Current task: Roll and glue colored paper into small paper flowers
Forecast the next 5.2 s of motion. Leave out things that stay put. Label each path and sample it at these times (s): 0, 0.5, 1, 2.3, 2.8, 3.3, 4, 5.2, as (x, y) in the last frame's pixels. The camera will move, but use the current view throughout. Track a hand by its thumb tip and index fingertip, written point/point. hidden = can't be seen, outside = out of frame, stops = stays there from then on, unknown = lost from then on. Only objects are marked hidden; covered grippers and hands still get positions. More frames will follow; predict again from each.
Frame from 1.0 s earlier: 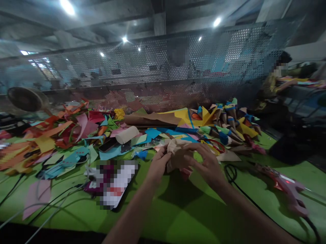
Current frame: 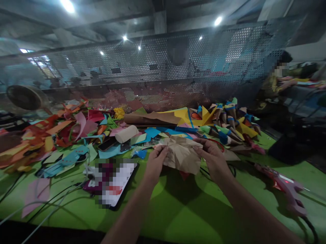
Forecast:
beige tissue paper: (182, 155) (187, 154) (190, 154) (185, 157) (183, 163) (181, 174) (184, 174) (187, 176)
left hand: (169, 147)/(170, 150) (174, 150)/(173, 150) (178, 157)/(175, 154) (172, 150)/(175, 146) (170, 150)/(171, 152) (178, 154)/(178, 152) (176, 157)/(181, 155) (180, 159)/(183, 157)
right hand: (193, 146)/(194, 141) (194, 145)/(195, 141) (194, 145)/(196, 140) (194, 145)/(196, 138) (194, 146)/(195, 138) (186, 155)/(184, 145) (184, 156)/(183, 156) (184, 155)/(185, 156)

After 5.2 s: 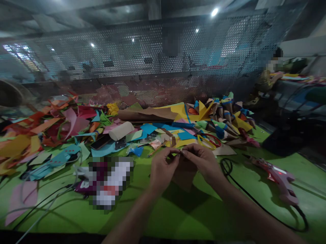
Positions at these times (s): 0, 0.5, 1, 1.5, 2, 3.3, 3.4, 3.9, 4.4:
beige tissue paper: (184, 173) (185, 172) (184, 174) (183, 174) (175, 142) (195, 138) (194, 139) (182, 147) (190, 149)
left hand: (178, 155)/(180, 153) (178, 155)/(180, 153) (178, 154)/(179, 153) (177, 154)/(178, 154) (152, 140)/(151, 142) (167, 154)/(170, 152) (170, 153)/(170, 145) (176, 153)/(180, 144) (155, 166)/(153, 162)
right hand: (182, 151)/(182, 152) (183, 151)/(183, 153) (183, 152)/(182, 154) (183, 153)/(183, 155) (199, 148)/(200, 147) (208, 135)/(210, 130) (208, 135)/(210, 129) (184, 152)/(183, 142) (189, 146)/(188, 145)

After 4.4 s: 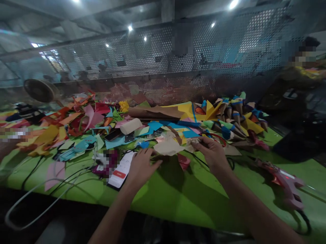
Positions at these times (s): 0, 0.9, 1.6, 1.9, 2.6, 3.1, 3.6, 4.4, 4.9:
beige tissue paper: (192, 145) (194, 140) (182, 147) (177, 149) (176, 149) (177, 150) hidden hidden hidden
brown paper cone: hidden (176, 150) (181, 150) (178, 149) (177, 149) (176, 150) (174, 147) (172, 148) (146, 141)
left hand: (158, 159)/(157, 155) (175, 158)/(174, 148) (181, 157)/(180, 152) (180, 157)/(178, 150) (181, 158)/(179, 150) (180, 160)/(180, 153) (179, 157)/(178, 149) (176, 156)/(173, 145) (159, 141)/(155, 139)
right hand: (191, 142)/(190, 142) (197, 142)/(199, 138) (186, 151)/(181, 151) (183, 155)/(178, 152) (182, 158)/(178, 156) (180, 157)/(175, 153) (181, 158)/(175, 153) (182, 155)/(178, 146) unknown

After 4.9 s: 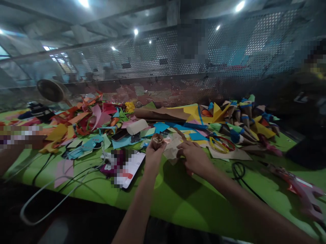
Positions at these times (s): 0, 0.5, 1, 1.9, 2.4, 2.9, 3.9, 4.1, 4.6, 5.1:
beige tissue paper piece: (177, 147) (180, 150) (187, 154) (179, 151) (175, 153) (184, 155) (174, 146) (173, 147) hidden hidden
brown paper cone: (157, 142) (163, 144) (167, 146) (172, 152) (171, 153) (178, 154) (173, 151) (171, 151) (173, 153) (170, 152)
left hand: (167, 143)/(163, 141) (175, 149)/(170, 146) (177, 150)/(173, 146) (179, 156)/(180, 147) (179, 156)/(178, 147) (189, 160)/(185, 146) (176, 147)/(178, 146) (174, 146)/(176, 149) (176, 148)/(177, 152) (172, 144)/(175, 149)

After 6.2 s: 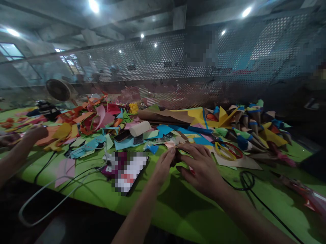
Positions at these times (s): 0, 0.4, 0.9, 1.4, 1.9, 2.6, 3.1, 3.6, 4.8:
brown paper cone: (175, 157) (174, 158) (174, 158) (173, 157) (175, 156) (176, 154) (169, 148) (171, 149) (181, 160)
small pink paper piece: (193, 172) (193, 172) (193, 172) (193, 172) (193, 172) (193, 172) (193, 172) (199, 168) (198, 154)
left hand: (176, 148)/(179, 156) (171, 144)/(181, 156) (171, 144)/(182, 151) (168, 143)/(181, 147) (170, 144)/(182, 150) (188, 160)/(183, 149) (179, 150)/(173, 140) (182, 153)/(176, 143) (194, 166)/(190, 148)
right hand: (181, 164)/(176, 160) (181, 165)/(174, 160) (181, 162)/(175, 157) (182, 162)/(176, 157) (182, 162)/(177, 159) (190, 163)/(178, 153) (200, 160)/(196, 158) (199, 173)/(198, 170) (191, 161)/(192, 162)

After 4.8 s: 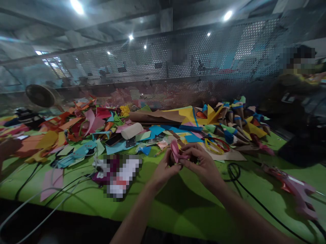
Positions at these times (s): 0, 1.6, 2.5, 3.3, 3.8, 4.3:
brown paper cone: (172, 159) hidden (176, 161) (175, 163) stops
small pink paper piece: (176, 151) (182, 154) (180, 155) (179, 156) (178, 158) (180, 159)
right hand: (181, 159)/(182, 159) (185, 153)/(187, 157) (181, 155)/(180, 157) (180, 160)/(177, 162) (181, 163)/(179, 166) (182, 164)/(178, 168)

